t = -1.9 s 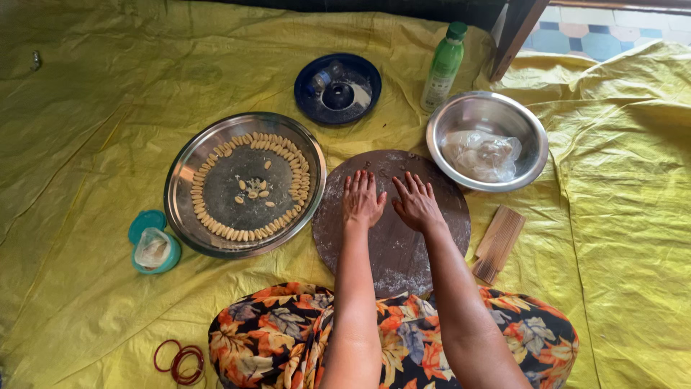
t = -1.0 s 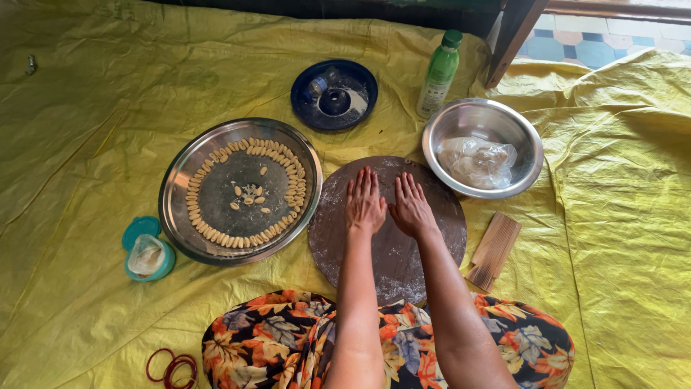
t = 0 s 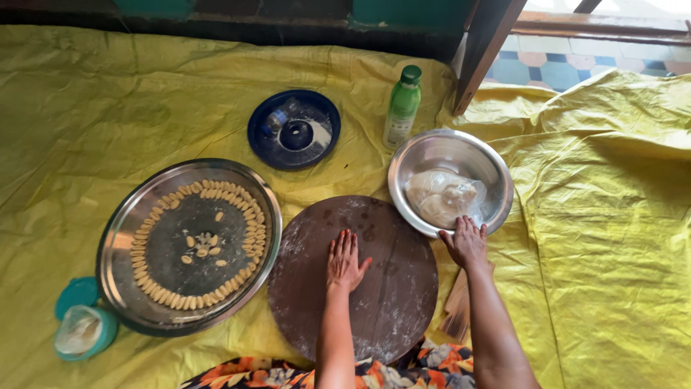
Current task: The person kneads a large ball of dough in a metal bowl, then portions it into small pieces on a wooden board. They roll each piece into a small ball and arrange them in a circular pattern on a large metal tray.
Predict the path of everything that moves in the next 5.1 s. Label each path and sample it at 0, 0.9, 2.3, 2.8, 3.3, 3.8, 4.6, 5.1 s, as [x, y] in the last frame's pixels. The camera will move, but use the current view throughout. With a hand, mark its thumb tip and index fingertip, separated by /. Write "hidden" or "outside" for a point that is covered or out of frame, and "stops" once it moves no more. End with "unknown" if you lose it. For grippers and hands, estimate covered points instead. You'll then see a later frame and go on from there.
steel mixing bowl: [450, 184] [478, 203] [493, 208] stops
large dough ball: [444, 199] [462, 213] [453, 208] [454, 211] [455, 227] [464, 222] stops
clear plastic wrap: [451, 198] [470, 218] [474, 220] [470, 221] [452, 228] [467, 226] [480, 221] [474, 231]
left hand: [370, 258]/[353, 232] [398, 273]/[382, 245] [461, 236]/[465, 235] [445, 236]/[436, 225] [433, 237]/[422, 226] [452, 262]/[440, 221] [460, 261]/[461, 213] [443, 250]/[464, 217]
right hand: [442, 230]/[462, 214] [463, 243]/[462, 252] [458, 244]/[465, 238] [456, 240]/[470, 238] [492, 249]/[484, 241] [472, 262]/[475, 239] [467, 252]/[474, 237] [501, 262]/[493, 247]

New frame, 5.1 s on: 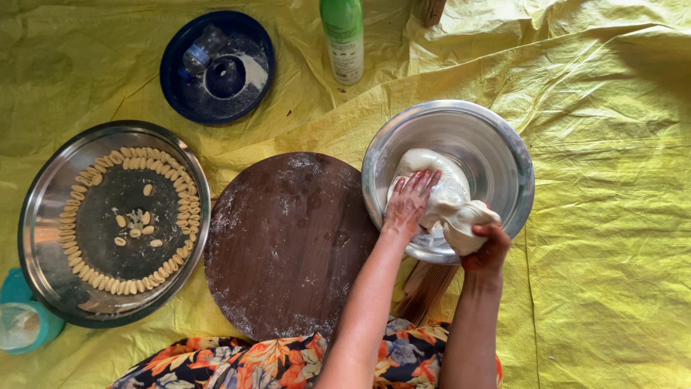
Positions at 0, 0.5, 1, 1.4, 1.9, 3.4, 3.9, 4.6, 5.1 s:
clear plastic wrap: [441, 192] [438, 194] [432, 186] [432, 186] [433, 201] [438, 206] [433, 208] [428, 200] [425, 206]
fist-sized dough lump: [466, 225] [507, 253] [508, 236] [414, 209] [414, 241] [293, 237] stops
left hand: [420, 203]/[439, 166] [420, 230]/[444, 178] [443, 216]/[451, 214] [391, 198]/[414, 209] [422, 220]/[415, 216] [404, 207]/[419, 194] [393, 202]/[399, 200] [404, 229]/[405, 227] [385, 222]/[394, 218]
right hand: [478, 226]/[473, 203] [491, 225]/[530, 211] [495, 221]/[541, 190] [426, 238]/[443, 179] [437, 220]/[446, 182] [458, 245]/[452, 242] [464, 252]/[459, 249] [430, 246]/[420, 232] [434, 240]/[435, 229]

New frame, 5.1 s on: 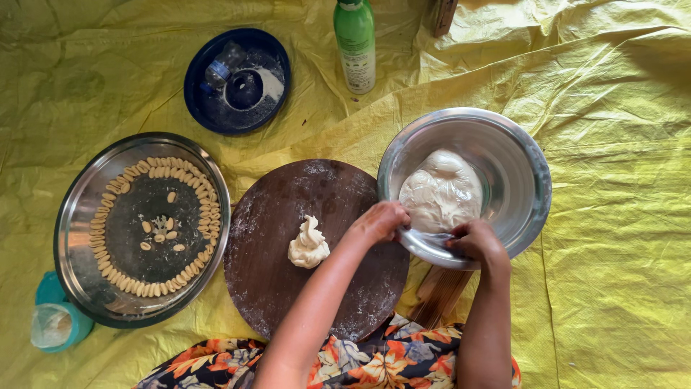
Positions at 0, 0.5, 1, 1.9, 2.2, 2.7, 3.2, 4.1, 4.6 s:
large dough ball: [442, 191] [443, 190] [449, 188] [448, 200] [444, 209] [390, 226] stops
clear plastic wrap: [438, 214] [443, 204] [441, 210] [447, 204] [443, 212] [390, 226] stops
fist-sized dough lump: [308, 245] [308, 245] [308, 245] [308, 245] [308, 245] [308, 245] [295, 247] [201, 302] [201, 302]
small oval dough shell: [178, 247] [178, 247] [178, 247] [178, 247] [178, 247] [178, 247] [178, 247] [178, 247] [200, 242]
left hand: [399, 230]/[407, 226] [402, 204]/[408, 172] [414, 222]/[407, 193] [421, 235]/[410, 223] [336, 259]/[336, 237] [180, 318]/[172, 308] [183, 307]/[170, 298] [155, 290]/[144, 285] [151, 289]/[136, 288]
right hand: [448, 247]/[450, 237] [447, 238]/[495, 194] [455, 219]/[472, 202] [428, 228]/[426, 208] [430, 230]/[430, 211] [318, 244]/[319, 214] [319, 243]/[309, 225] [298, 236]/[303, 228] [213, 244]/[210, 234]

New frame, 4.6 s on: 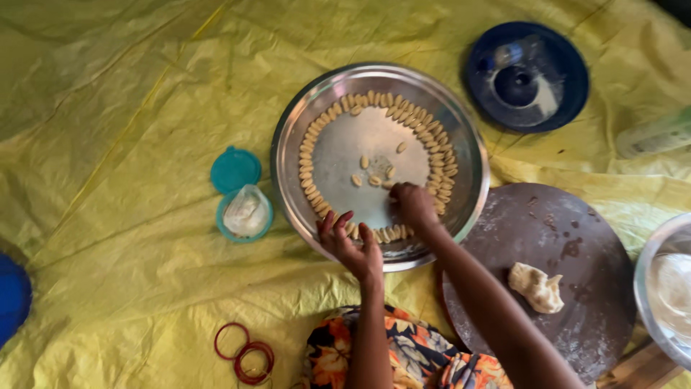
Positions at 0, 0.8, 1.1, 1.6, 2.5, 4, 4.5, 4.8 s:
small oval dough shell: [393, 198] [432, 199] [427, 204] hidden hidden hidden hidden hidden
small oval dough shell: [388, 184] [388, 184] [388, 184] [388, 184] [409, 212] hidden hidden hidden
small oval dough shell: [401, 147] [401, 147] [401, 147] [401, 147] [401, 147] [401, 147] [403, 179] [398, 213]
right hand: [394, 204]/[393, 193] [434, 200]/[434, 196] [431, 208]/[435, 200] [431, 201]/[430, 192] [413, 213]/[417, 204] [418, 176]/[420, 166] [415, 178]/[412, 171] [405, 212]/[401, 202]

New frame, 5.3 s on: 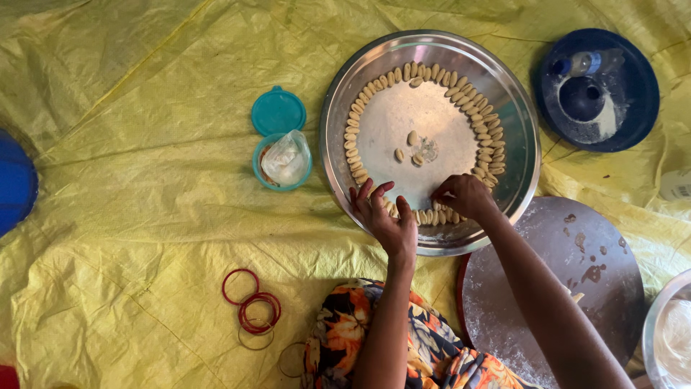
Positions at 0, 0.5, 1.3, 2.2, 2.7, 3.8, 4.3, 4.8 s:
small oval dough shell: [398, 156] [398, 156] [398, 156] [416, 190] [417, 196] hidden hidden hidden
small oval dough shell: [411, 138] [411, 138] [411, 138] [411, 138] [411, 138] [417, 196] hidden hidden
left hand: [399, 201]/[392, 190] [398, 190]/[390, 182] [392, 191]/[383, 181] [389, 193]/[380, 181] [389, 194]/[381, 183] [385, 186]/[369, 175] [389, 181]/[357, 177] [387, 186]/[356, 180]
right hand: [438, 202]/[435, 198] [413, 169]/[412, 162] [420, 178]/[416, 165] [413, 196]/[417, 186] [416, 192]/[416, 189] [428, 195]/[410, 195] [423, 137]/[417, 115] [425, 87]/[433, 78]

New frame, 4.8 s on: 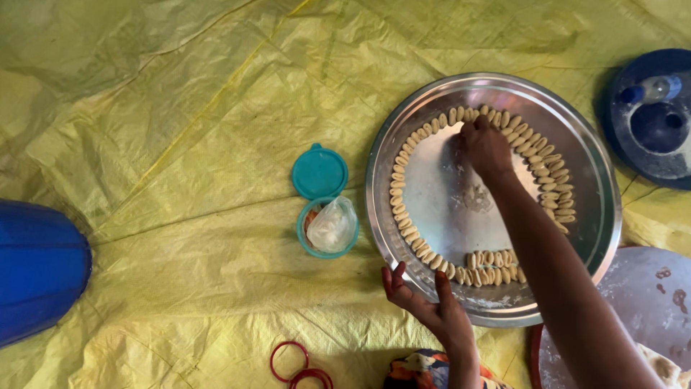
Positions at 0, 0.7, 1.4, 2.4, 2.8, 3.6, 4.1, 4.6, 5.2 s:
fist-sized dough lump: [662, 367] [662, 367] [593, 344] [669, 266] [603, 266] [649, 371] [660, 380] [663, 352] [639, 322]
left hand: [439, 271]/[402, 263] [426, 276]/[379, 272] [554, 352]/[565, 333] [549, 347]/[555, 323] [546, 343]/[551, 321] [562, 353]/[561, 329] [565, 354]/[559, 328] [565, 350]/[557, 322] [560, 351]/[550, 322]
right hand: [461, 141]/[469, 131] [510, 215]/[504, 204] [568, 347]/[573, 316] [629, 274]/[659, 260] [580, 271]/[569, 259] [633, 357]/[633, 330] [613, 360]/[674, 345] [607, 325]/[629, 315] [636, 279]/[624, 297]

